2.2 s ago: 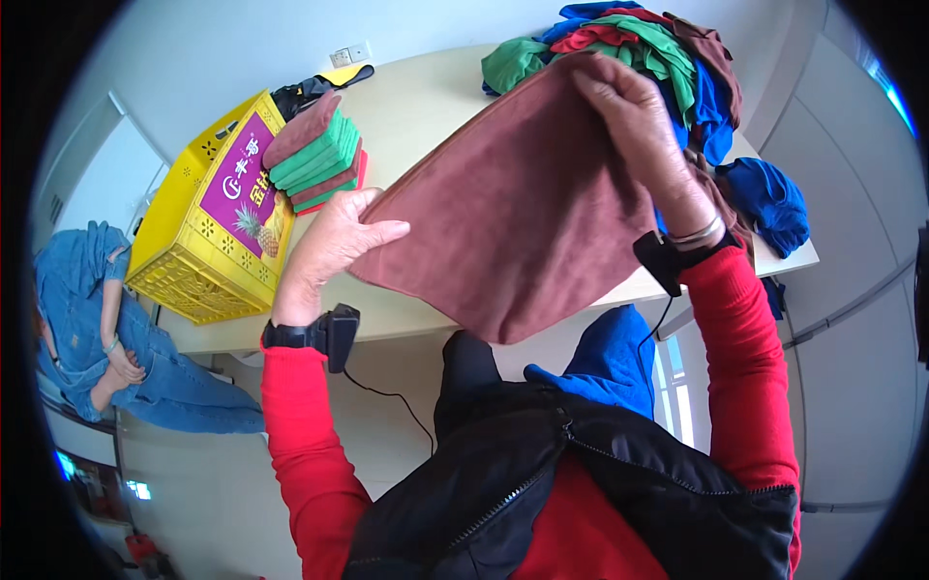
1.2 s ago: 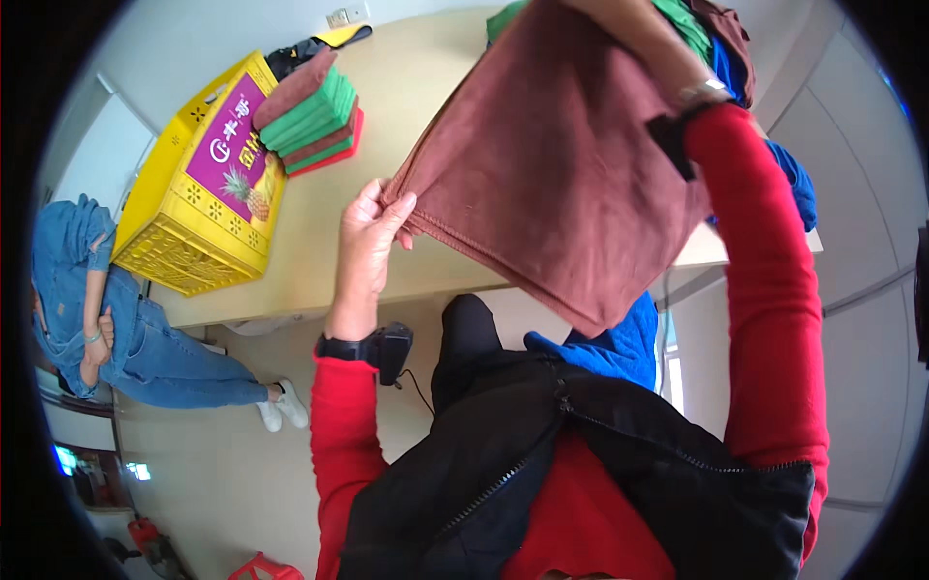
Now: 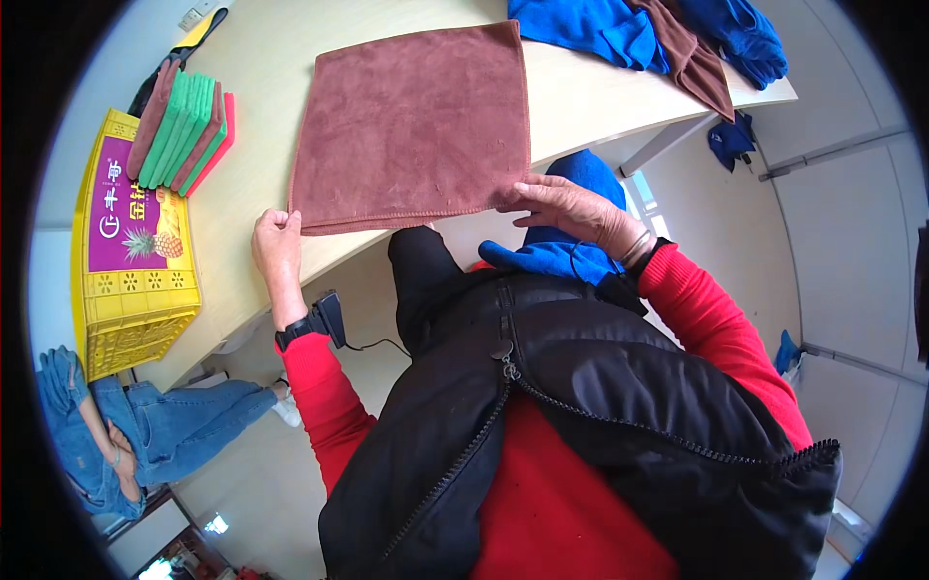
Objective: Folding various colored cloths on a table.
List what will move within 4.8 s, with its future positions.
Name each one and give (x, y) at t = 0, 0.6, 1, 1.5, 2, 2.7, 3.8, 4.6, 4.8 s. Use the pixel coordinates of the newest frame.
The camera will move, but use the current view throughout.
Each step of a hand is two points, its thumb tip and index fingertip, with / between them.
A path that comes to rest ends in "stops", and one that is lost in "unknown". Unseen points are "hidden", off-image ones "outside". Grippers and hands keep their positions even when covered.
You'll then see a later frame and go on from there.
brown cloth: (414, 128) (410, 134) (416, 131) (418, 126) (420, 121) (397, 133) (329, 80) (377, 113) (382, 121)
left hand: (295, 211)/(288, 224) (297, 213)/(288, 224) (505, 215)/(508, 196) (503, 194)/(500, 187) (505, 198)/(508, 192) (294, 215)/(290, 228) (96, 127)/(119, 98) (294, 228)/(295, 237) (295, 239)/(296, 249)
right hand: (519, 179)/(498, 186) (513, 212)/(498, 220) (515, 214)/(510, 218) (512, 217)/(508, 220) (523, 189)/(519, 204) (523, 192)/(521, 199) outside (512, 120)/(516, 134) (516, 127)/(523, 141)

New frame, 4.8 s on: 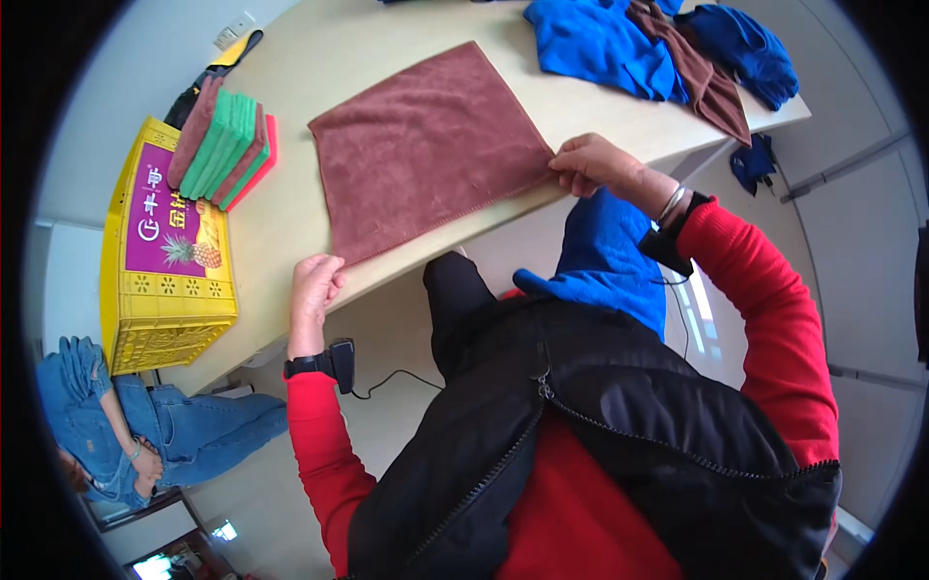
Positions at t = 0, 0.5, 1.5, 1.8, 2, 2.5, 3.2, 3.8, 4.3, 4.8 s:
left hand: (339, 257)/(340, 267) (331, 260)/(333, 272) (346, 281)/(348, 292) (328, 256)/(327, 274) (310, 169)/(304, 178) (321, 135)/(313, 140) (354, 103)/(349, 105) (418, 82)/(411, 82) (418, 78)/(411, 78) (462, 145)/(457, 111)
right hand: (551, 160)/(558, 173) (555, 147)/(558, 160) (556, 165)/(557, 158) (464, 247)/(435, 211) (464, 252)/(432, 213) (465, 256)/(432, 216) (471, 252)/(432, 214) (479, 242)/(438, 212) unknown

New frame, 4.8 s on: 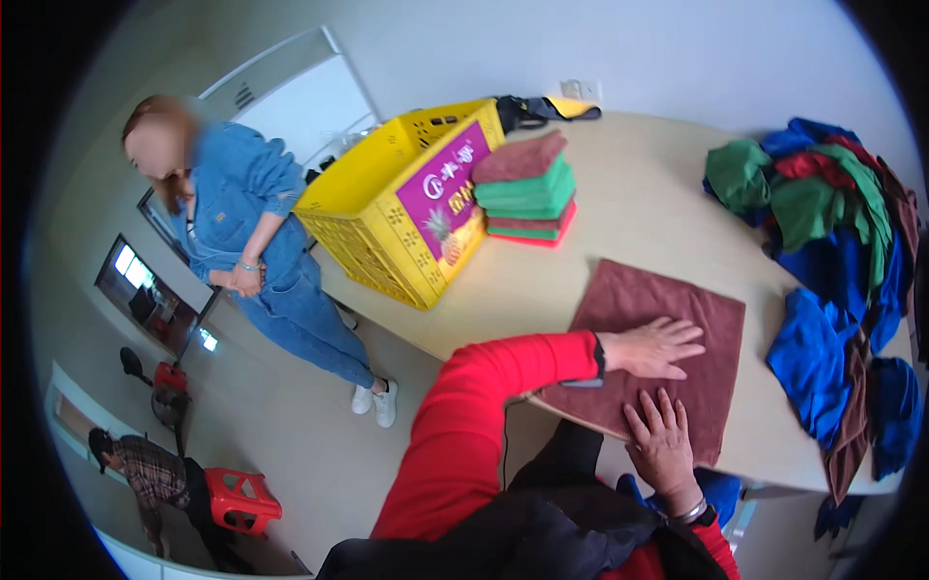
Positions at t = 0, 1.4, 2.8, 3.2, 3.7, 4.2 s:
brown cloth: (649, 355) (668, 357) (656, 361) stops
left hand: (678, 369)/(695, 341) (721, 322)/(732, 298) (583, 356)/(590, 324) (625, 401)/(639, 369) (590, 385)/(596, 352) (579, 367)/(578, 336)
right hand: (629, 443)/(628, 404) (629, 431)/(626, 400) (631, 437)/(632, 400) (651, 402)/(668, 372) (695, 404)/(717, 376) (700, 403)/(715, 373)

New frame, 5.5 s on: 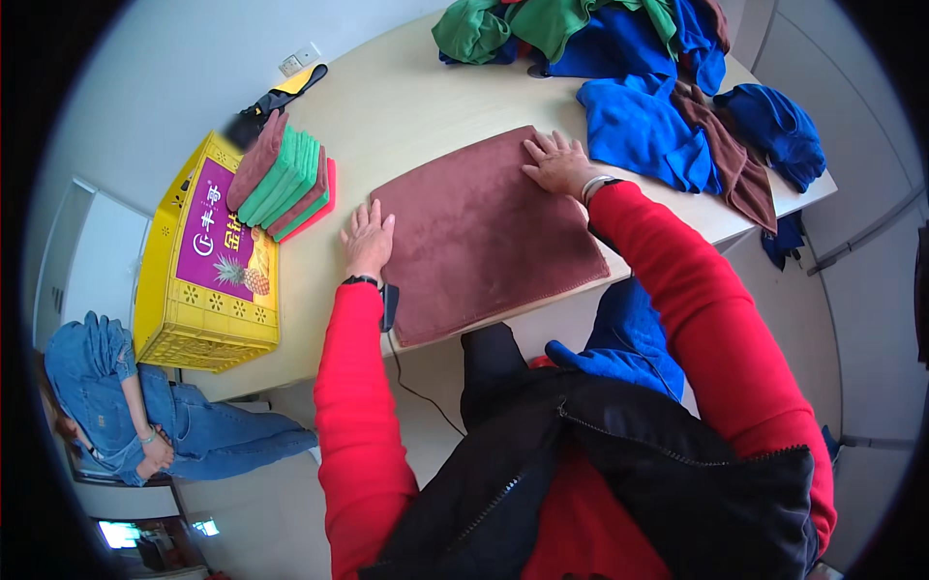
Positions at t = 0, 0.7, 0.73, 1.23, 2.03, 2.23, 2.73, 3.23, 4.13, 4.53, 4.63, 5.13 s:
brown cloth: (483, 232) (491, 232) (492, 235) (491, 273) (475, 231) (476, 230) (475, 246) stops
left hand: (395, 214)/(378, 197) (426, 332)/(422, 296) (427, 337)/(423, 302) (397, 360)/(399, 351) (387, 256)/(386, 270) (384, 259)/(381, 275) (388, 284)/(382, 300) (390, 287)/(370, 278) (397, 280)/(374, 258) (447, 258)/(430, 229) (424, 263)/(403, 238) (400, 273)/(387, 276)
right hand: (522, 169)/(526, 141) (578, 277)/(566, 230) (581, 280)/(567, 234) (606, 290)/(590, 275) (548, 188)/(552, 191) (552, 187)/(558, 188) (562, 202)/(571, 204) (561, 212)/(569, 207) (548, 227)/(546, 192) (492, 236)/(489, 204) (509, 226)/(506, 194) (472, 238)/(474, 202)

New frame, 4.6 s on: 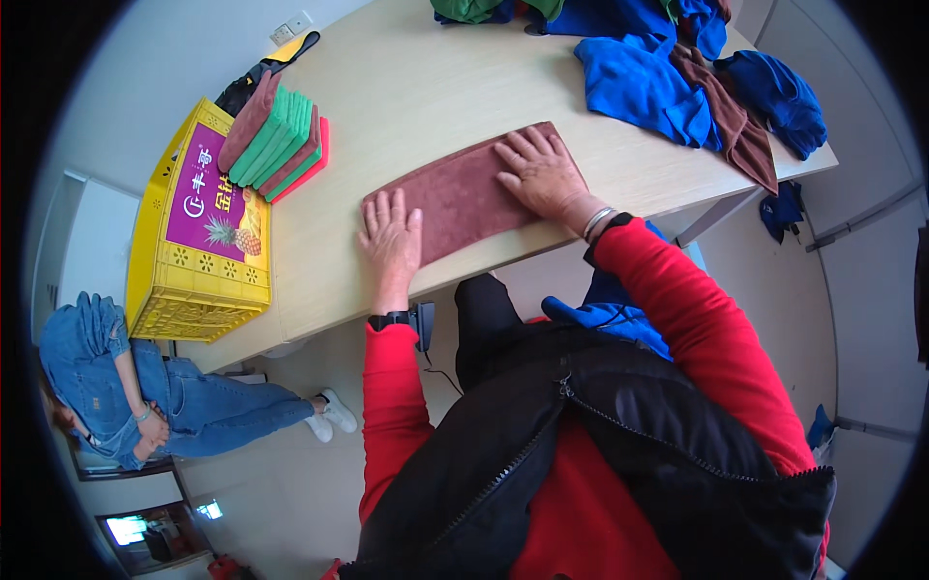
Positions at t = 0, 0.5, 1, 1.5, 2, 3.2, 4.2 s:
brown cloth: (467, 197) (468, 197) (462, 197) (511, 167) (520, 168) (505, 170) (513, 180)
left hand: (415, 214)/(393, 191) (391, 226)/(378, 230) (365, 206)/(372, 197) (502, 124)/(497, 128) (554, 147)/(543, 157) (507, 203)/(483, 162) (496, 183)/(472, 155)
right hand: (502, 174)/(499, 143) (464, 185)/(466, 151) (459, 191)/(461, 159) (486, 235)/(483, 202) (498, 271)/(496, 249) (505, 173)/(507, 140) (492, 170)/(492, 144)

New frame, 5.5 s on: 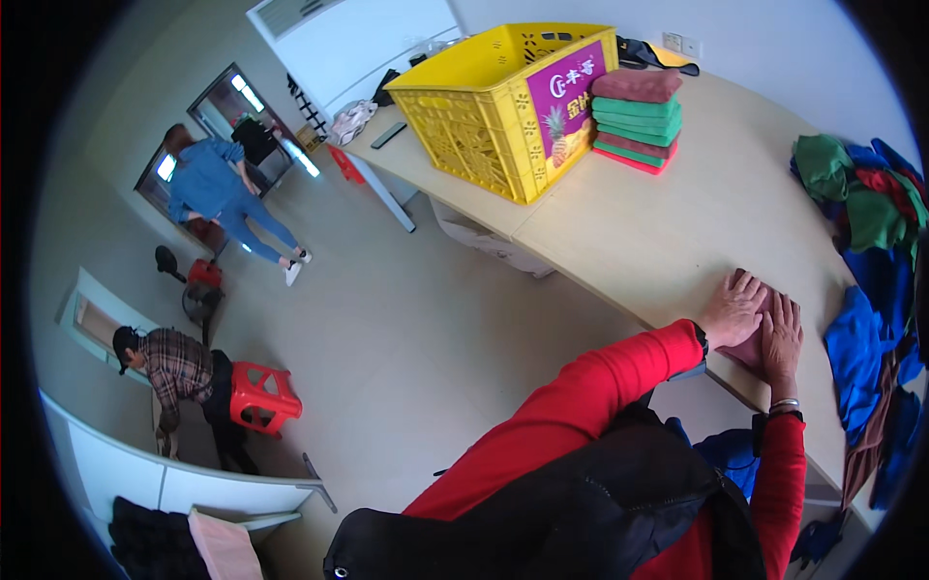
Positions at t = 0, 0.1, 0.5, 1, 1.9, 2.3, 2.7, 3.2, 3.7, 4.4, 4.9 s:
left hand: (759, 316)/(761, 285) (761, 316)/(763, 287) (748, 315)/(746, 289) (741, 364)/(747, 324) (724, 378)/(743, 342) (726, 371)/(738, 340) (728, 368)/(738, 339) (729, 372)/(737, 342) (729, 375)/(740, 342) (734, 363)/(737, 304) (750, 361)/(749, 294)
right hand: (767, 317)/(779, 295) (773, 321)/(786, 299) (777, 341)/(792, 321) (743, 331)/(742, 309) (745, 376)/(761, 345) (736, 372)/(747, 344) (740, 363)/(750, 340) (774, 353)/(782, 334) (799, 359)/(805, 338) (742, 320)/(751, 293) (753, 320)/(762, 290)

